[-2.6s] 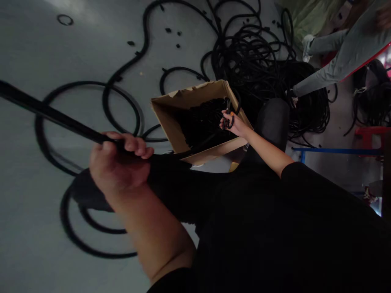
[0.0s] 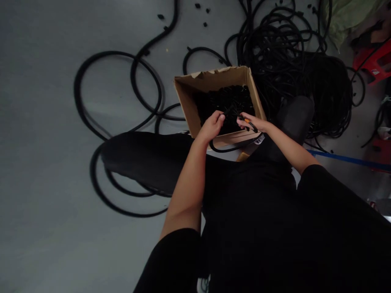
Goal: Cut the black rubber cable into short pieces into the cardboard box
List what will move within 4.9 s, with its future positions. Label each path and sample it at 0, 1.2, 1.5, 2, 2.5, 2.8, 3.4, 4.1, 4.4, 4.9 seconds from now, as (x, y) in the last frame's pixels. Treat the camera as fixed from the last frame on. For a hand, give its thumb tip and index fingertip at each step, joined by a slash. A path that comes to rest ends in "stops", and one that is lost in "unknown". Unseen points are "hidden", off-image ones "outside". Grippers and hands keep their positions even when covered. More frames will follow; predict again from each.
scissors with black and orange handles: (243, 119) (238, 124) (238, 123) (239, 123) (240, 117) (246, 106) (240, 121) (237, 122) stops
left hand: (226, 114)/(226, 118) (230, 121)/(229, 121) (229, 117)/(229, 121) (232, 118)/(227, 125) (234, 119)/(228, 118) (235, 119)/(228, 118) (233, 115)/(229, 118) (226, 113)/(226, 117) (228, 121)/(227, 123) (232, 120)/(227, 126)
right hand: (232, 124)/(239, 121) (231, 130)/(236, 126) (230, 127)/(236, 126) (234, 128)/(238, 127) (228, 119)/(236, 118) (233, 112)/(239, 110) (230, 127)/(232, 122) (234, 125)/(237, 125) (235, 129)/(237, 128) (234, 130)/(237, 128)

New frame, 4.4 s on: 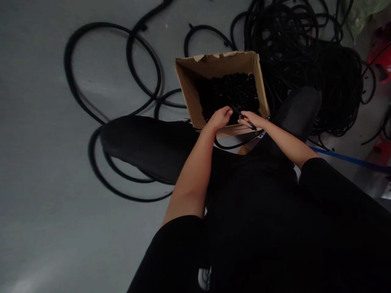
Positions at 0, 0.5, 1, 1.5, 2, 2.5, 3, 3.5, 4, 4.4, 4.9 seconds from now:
left hand: (232, 112)/(231, 115) (237, 111)/(231, 117) (233, 109)/(230, 107) (241, 112)/(231, 110) (238, 110)/(230, 109) (237, 110)/(230, 109) (240, 109)/(231, 110) (236, 109)/(230, 107) (240, 111)/(230, 110) (239, 108)/(228, 108) (239, 109)/(231, 110)

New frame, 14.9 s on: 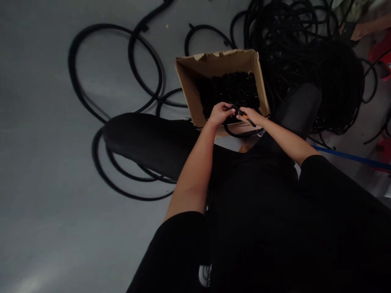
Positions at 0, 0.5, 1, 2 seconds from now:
left hand: (239, 109)/(230, 107) (239, 109)/(231, 110) (235, 100)/(228, 104) (239, 104)/(228, 107)

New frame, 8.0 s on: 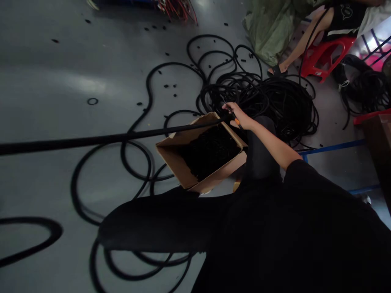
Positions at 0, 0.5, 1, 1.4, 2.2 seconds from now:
scissors with black and orange handles: (232, 116) (239, 132) (236, 136) (225, 150) (223, 156)
long black rubber cable: (116, 138) (104, 154) (90, 175) (211, 156) (212, 162)
right hand: (228, 120)/(222, 108) (233, 137)/(233, 128) (229, 142)/(228, 134) (217, 157)/(218, 153) (214, 164)/(217, 160)

